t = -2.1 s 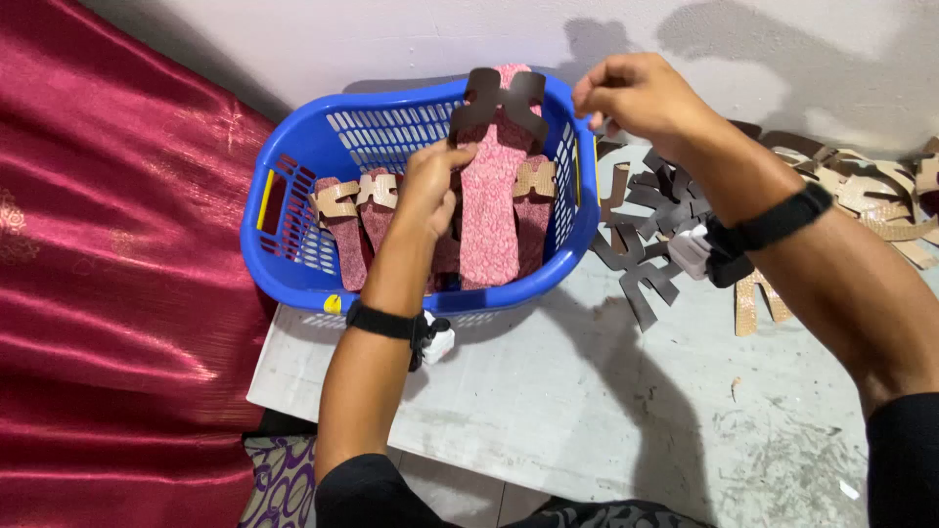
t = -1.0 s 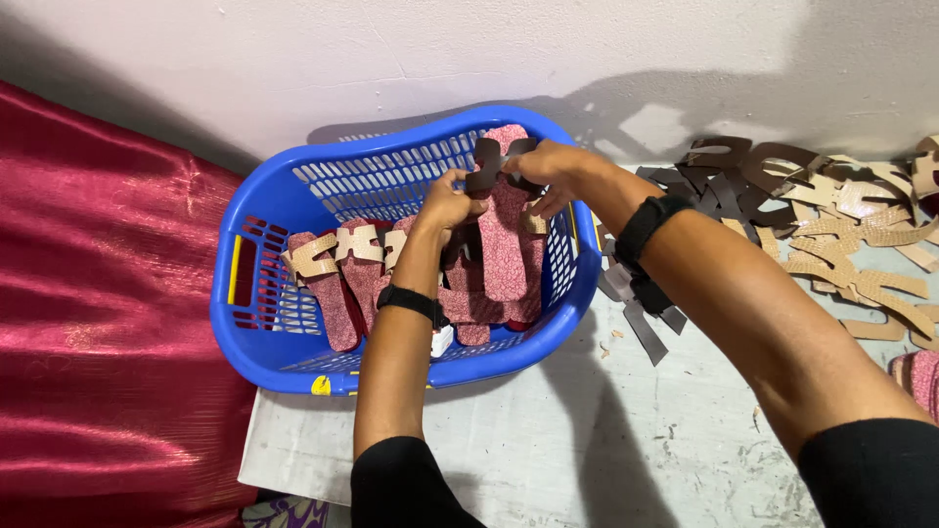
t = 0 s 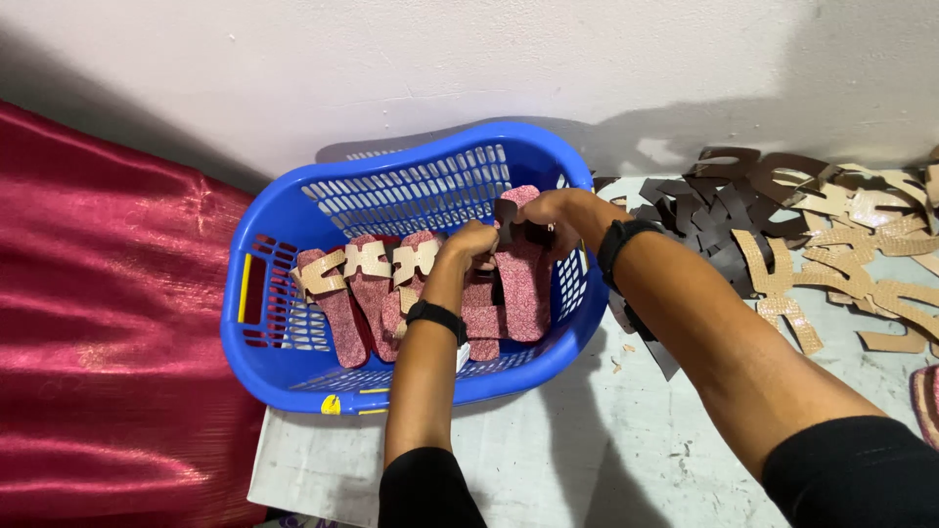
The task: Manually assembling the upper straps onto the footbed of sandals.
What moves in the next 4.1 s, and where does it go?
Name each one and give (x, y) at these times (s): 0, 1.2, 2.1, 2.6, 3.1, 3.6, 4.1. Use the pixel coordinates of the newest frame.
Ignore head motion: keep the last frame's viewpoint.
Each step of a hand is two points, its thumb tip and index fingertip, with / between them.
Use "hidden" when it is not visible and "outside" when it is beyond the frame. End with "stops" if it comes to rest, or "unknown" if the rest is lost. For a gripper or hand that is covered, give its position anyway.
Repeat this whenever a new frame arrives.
left hand: (494, 238)/(494, 244) (506, 239)/(499, 247) (488, 229)/(495, 229) (476, 206)/(482, 197) (600, 473)/(610, 468) (761, 471)/(754, 471) outside
right hand: (517, 219)/(540, 235) (529, 234)/(543, 240) (536, 240)/(535, 239) (561, 248)/(527, 227) (855, 461)/(828, 411) outside outside

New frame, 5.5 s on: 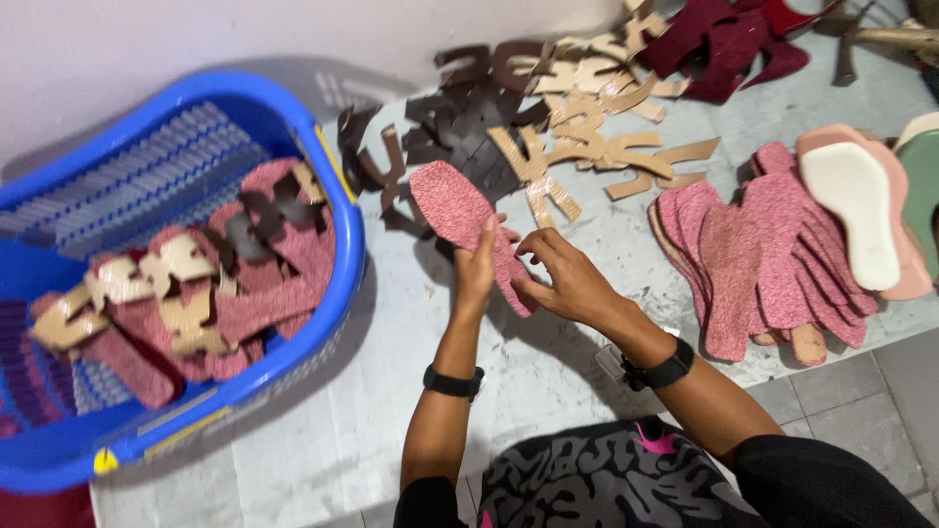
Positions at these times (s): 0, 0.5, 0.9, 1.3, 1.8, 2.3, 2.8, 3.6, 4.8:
pink speckled footbed: (469, 232) (455, 218) (494, 246) (533, 257) (542, 276) (528, 281) (541, 274) (511, 277) (489, 294)
tan textured H-shaped strap: (602, 151) (602, 151) (602, 151) (602, 151) (602, 151) (602, 151) (653, 147) (620, 178) (605, 185)
left hand: (485, 219)/(503, 217) (466, 201)/(481, 201) (485, 222)/(507, 226) (516, 238)/(537, 239) (525, 255)/(538, 252) (509, 264)/(527, 262) (530, 256)/(546, 257) (504, 257)/(520, 260) (474, 270)/(499, 269)
right hand: (514, 283)/(519, 253) (593, 197)/(597, 188) (661, 205)/(660, 203) (665, 179)/(658, 180) (660, 69)/(684, 60) (684, 75)/(691, 73) (667, 141)/(675, 126) (629, 176)/(643, 173) (608, 192)/(640, 139)

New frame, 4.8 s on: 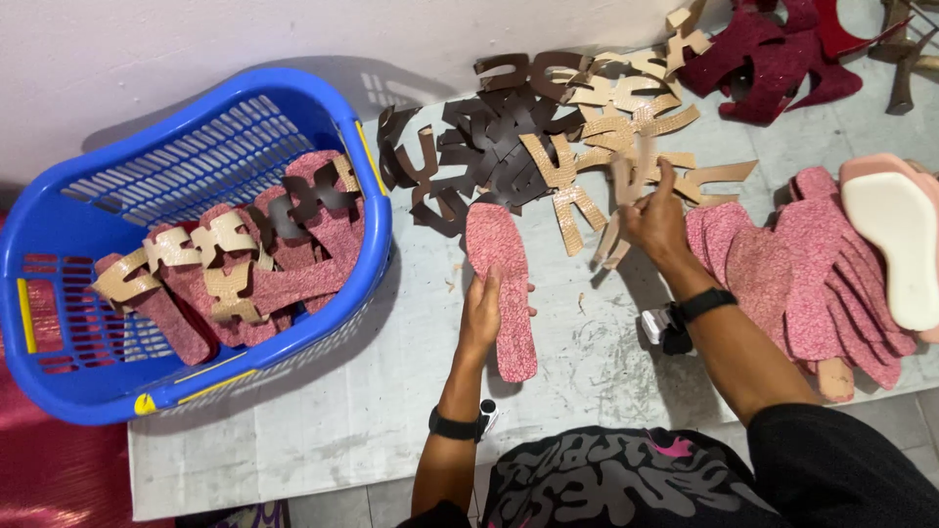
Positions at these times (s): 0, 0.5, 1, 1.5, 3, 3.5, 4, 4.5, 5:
pink speckled footbed: (503, 290) (523, 288) (541, 301) (575, 312) (591, 318) (597, 349) (605, 353) (603, 358) (607, 372)
tan textured H-shaped strap: (628, 202) (662, 221) (692, 237) (589, 267) (594, 275) (601, 308) (606, 311) (604, 315) (608, 329)
left hand: (492, 266)/(516, 269) (523, 272)/(531, 257) (543, 289)/(555, 280) (576, 312)/(587, 290) (556, 306)/(547, 326) (581, 304)/(570, 275) (588, 300)/(580, 277) (578, 312)/(578, 282) (588, 323)/(589, 301)
right hand: (629, 209)/(666, 162) (659, 256)/(646, 222) (670, 257)/(672, 248) (627, 270)/(629, 264) (610, 280)/(623, 263) (606, 304)/(610, 287) (610, 304)/(609, 292) (609, 308)/(608, 298) (609, 319)/(614, 312)

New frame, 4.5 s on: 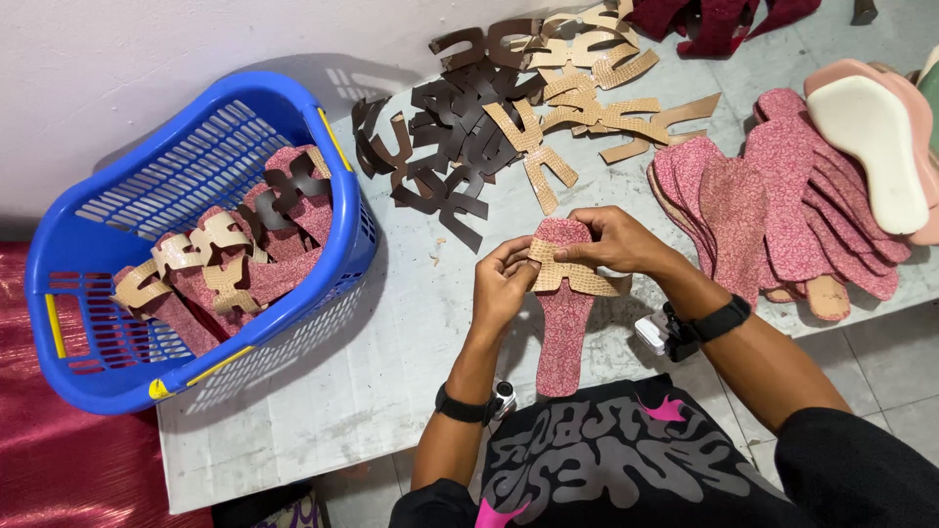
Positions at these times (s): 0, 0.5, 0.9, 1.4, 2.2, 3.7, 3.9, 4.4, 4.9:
pink speckled footbed: (563, 305) (566, 316) (558, 316) (556, 322) (520, 276) (585, 262) (623, 260) (654, 290) (653, 301)
tan textured H-shaped strap: (568, 268) (570, 280) (563, 285) (562, 289) (518, 257) (586, 276) (622, 276) (661, 266) (659, 274)
left hand: (537, 265)/(535, 238) (543, 273)/(544, 253) (541, 273)/(537, 260) (536, 277)/(540, 261) (492, 248)/(493, 234) (554, 258)/(566, 246) (592, 251)/(602, 236) (636, 257)/(642, 238) (630, 265)/(638, 249)
right hand: (560, 256)/(561, 248) (560, 265)/(568, 259) (557, 273)/(559, 260) (553, 272)/(561, 268) (552, 224)/(553, 196) (631, 244)/(609, 232) (662, 245)/(644, 233) (673, 244)/(668, 244) (671, 249)/(662, 249)

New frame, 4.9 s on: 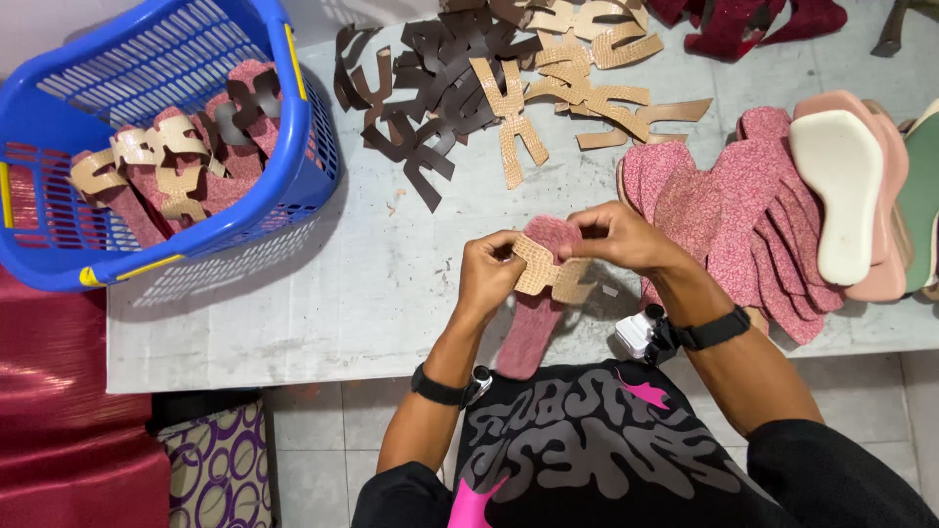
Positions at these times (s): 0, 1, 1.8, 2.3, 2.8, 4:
pink speckled footbed: (537, 298) (534, 274) (528, 293) (502, 315) (419, 321) (359, 320)
tan textured H-shaped strap: (549, 273) (546, 263) (541, 278) (517, 295) (433, 301) (366, 289)
left hand: (526, 258)/(537, 244) (536, 238)/(534, 233) (524, 257)/(527, 243) (499, 274)/(500, 270) (419, 274)/(420, 273) (344, 273)/(350, 263)
right hand: (563, 251)/(558, 248) (572, 250)/(581, 246) (554, 266)/(553, 256) (533, 284)/(520, 272) (454, 294)/(445, 276) (374, 267)/(376, 268)

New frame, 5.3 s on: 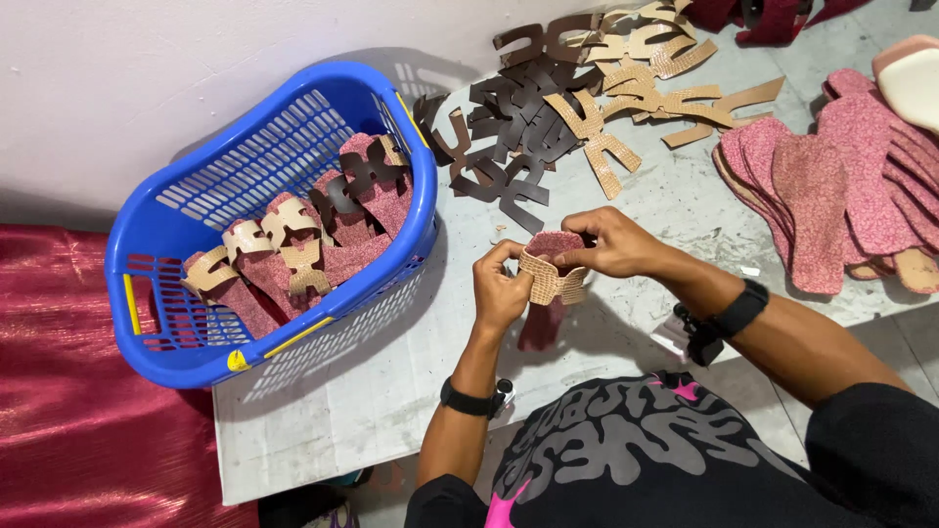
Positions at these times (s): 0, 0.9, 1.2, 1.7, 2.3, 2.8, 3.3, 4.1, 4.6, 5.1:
pink speckled footbed: (547, 289) (548, 304) (536, 303) (524, 311) (543, 305) (555, 305) (576, 292) (602, 310) (584, 287) (587, 276)
tan textured H-shaped strap: (550, 282) (549, 278) (541, 280) (532, 282) (547, 277) (555, 278) (562, 274) (576, 299) (549, 271) (553, 268)
left hand: (542, 257)/(536, 255) (519, 265)/(528, 245) (521, 259)/(525, 250) (509, 267)/(522, 257) (519, 267)/(527, 249) (524, 271)/(531, 263) (536, 271)/(544, 247) (562, 281)/(559, 276) (526, 261)/(527, 258) (530, 259)/(532, 257)
right hand: (558, 266)/(559, 257) (558, 262)/(549, 257) (548, 263)/(544, 259) (540, 267)/(527, 258) (554, 259)/(542, 253) (567, 254)/(565, 254) (574, 243)/(568, 243) (572, 275)/(564, 251) (600, 251)/(587, 223) (587, 257)/(572, 226)

